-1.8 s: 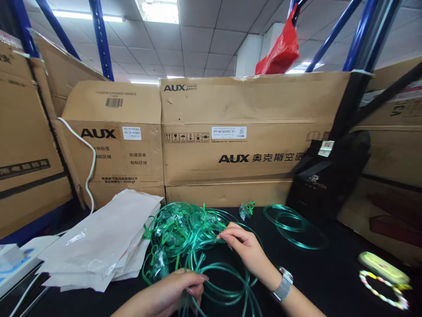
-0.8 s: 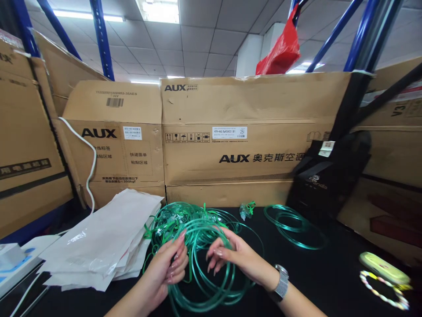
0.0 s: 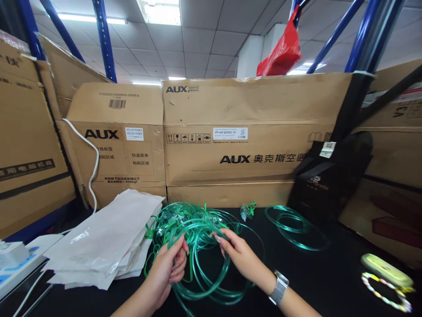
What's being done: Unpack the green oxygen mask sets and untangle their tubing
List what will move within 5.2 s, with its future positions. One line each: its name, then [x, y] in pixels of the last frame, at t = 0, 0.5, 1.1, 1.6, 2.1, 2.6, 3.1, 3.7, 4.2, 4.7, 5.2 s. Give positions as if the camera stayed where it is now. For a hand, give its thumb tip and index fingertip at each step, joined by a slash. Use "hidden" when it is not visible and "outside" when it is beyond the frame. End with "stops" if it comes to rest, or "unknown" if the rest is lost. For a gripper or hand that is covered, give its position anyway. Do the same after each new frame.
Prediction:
coiled green oxygen tubing: [199, 261] [201, 262] [209, 242] [262, 208] [246, 210] [222, 236] [211, 240] [198, 242] [183, 226] [198, 238] [199, 233]
left hand: [187, 233]/[187, 249] [192, 238]/[190, 244] [197, 246]/[199, 238] [200, 253]/[205, 242] [201, 254]/[209, 246] [212, 299]/[197, 232] [184, 234]/[204, 242] [182, 235]/[189, 239] [168, 229]/[176, 231] [184, 239]/[189, 245] [191, 243]/[193, 246]
right hand: [218, 237]/[213, 239] [216, 240]/[217, 249] [230, 222]/[227, 220] [278, 203]/[276, 201] [260, 206]/[256, 202] [238, 220]/[233, 215] [232, 223]/[225, 218] [211, 252]/[207, 249] [204, 263]/[196, 272] [210, 250]/[206, 262] [222, 233]/[221, 244]

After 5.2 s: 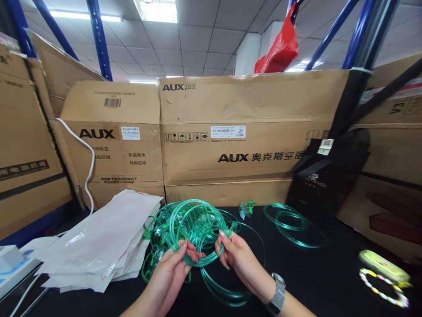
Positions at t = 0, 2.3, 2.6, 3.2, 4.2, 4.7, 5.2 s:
coiled green oxygen tubing: [196, 233] [304, 231] [312, 234] [309, 233] stops
coiled green oxygen tubing: [228, 270] [228, 270] [228, 270] [225, 267] [214, 263] [214, 263] [213, 276]
left hand: [189, 243]/[191, 246] [203, 260]/[207, 262] [198, 250]/[200, 250] [204, 262]/[201, 280] [201, 252]/[201, 263] [196, 251]/[197, 258] [197, 249]/[191, 245]
right hand: [220, 232]/[219, 244] [335, 232]/[349, 231] [281, 215]/[279, 214] [224, 231]/[231, 244] [223, 231]/[224, 243] [224, 228]/[223, 243] [217, 241]/[220, 251]

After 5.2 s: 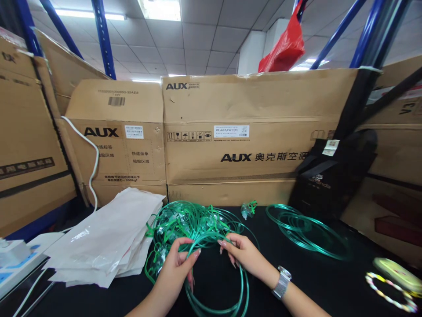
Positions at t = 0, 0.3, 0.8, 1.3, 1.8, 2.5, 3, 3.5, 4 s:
coiled green oxygen tubing: [216, 276] [212, 270] [219, 275] [217, 279] [217, 277] [216, 276] [213, 285] [216, 284] [220, 291]
left hand: [200, 248]/[193, 244] [191, 239]/[189, 240] [197, 261]/[196, 265] [198, 243]/[195, 251] [195, 243]/[196, 254] [191, 237]/[191, 247] [199, 247]/[200, 258] [200, 251]/[208, 258] [208, 271]/[205, 296]
right hand: [219, 240]/[222, 251] [220, 242]/[225, 245] [222, 236]/[233, 246] [221, 241]/[222, 256] [242, 228]/[243, 228] [237, 221]/[233, 234] [216, 245]/[204, 246] [215, 250]/[211, 253] [211, 264]/[205, 266]

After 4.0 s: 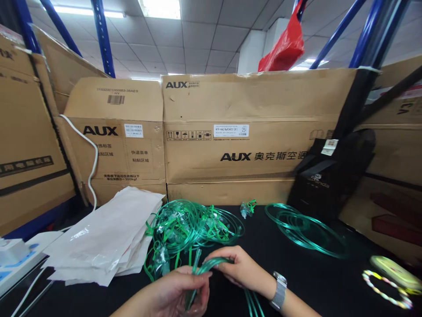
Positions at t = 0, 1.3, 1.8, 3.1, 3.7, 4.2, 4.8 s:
coiled green oxygen tubing: [220, 289] [217, 277] [201, 280] [292, 213] [292, 225] [297, 225] [304, 229]
left hand: [208, 269]/[204, 294] [205, 257]/[209, 290] [207, 305]/[219, 313] [209, 271]/[219, 272] stops
right hand: [210, 262]/[205, 265] [220, 237]/[217, 246] [207, 284]/[193, 266] [311, 206]/[307, 207] [314, 213]/[312, 215] [313, 214]/[316, 209] [215, 235]/[211, 221]

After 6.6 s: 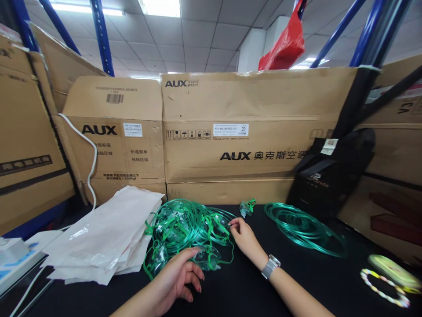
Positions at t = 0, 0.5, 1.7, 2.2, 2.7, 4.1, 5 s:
coiled green oxygen tubing: [216, 225] [217, 227] [221, 228] [218, 229] [218, 228] [245, 203] [220, 220]
clear oxygen mask with green strap: [206, 260] [206, 257] [203, 271] stops
clear oxygen mask with green strap: hidden [199, 232] [199, 246] [195, 236] [198, 240] [201, 242] [201, 242]
left hand: [195, 247]/[203, 253] [193, 246]/[199, 241] [195, 244]/[200, 241] [187, 236]/[188, 228] [189, 251]/[192, 246] [203, 277]/[199, 240] [203, 276]/[200, 242]
right hand: [232, 226]/[231, 225] [224, 233]/[234, 230] [211, 254]/[216, 263] [221, 226]/[221, 231] [226, 258]/[222, 245] [261, 200]/[258, 204] [228, 230]/[230, 221]

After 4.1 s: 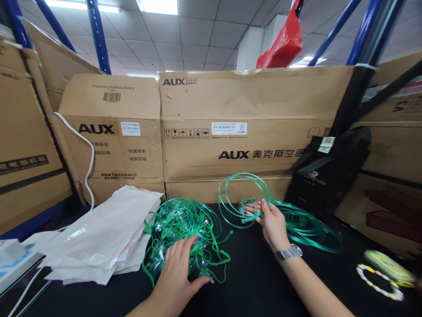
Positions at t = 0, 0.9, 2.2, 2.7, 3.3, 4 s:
coiled green oxygen tubing: [244, 201] [219, 218] [301, 226] [305, 228] stops
coiled green oxygen tubing: [194, 220] [194, 220] [194, 220] [194, 220] [194, 220] [235, 209]
left hand: [203, 274]/[198, 238] [202, 274]/[199, 240] [201, 273]/[199, 242] [202, 274]/[205, 245] stops
right hand: [259, 197]/[256, 202] [227, 227]/[229, 219] [336, 225]/[345, 223] [242, 216]/[234, 207] [217, 249]/[214, 243] [253, 204]/[248, 208]

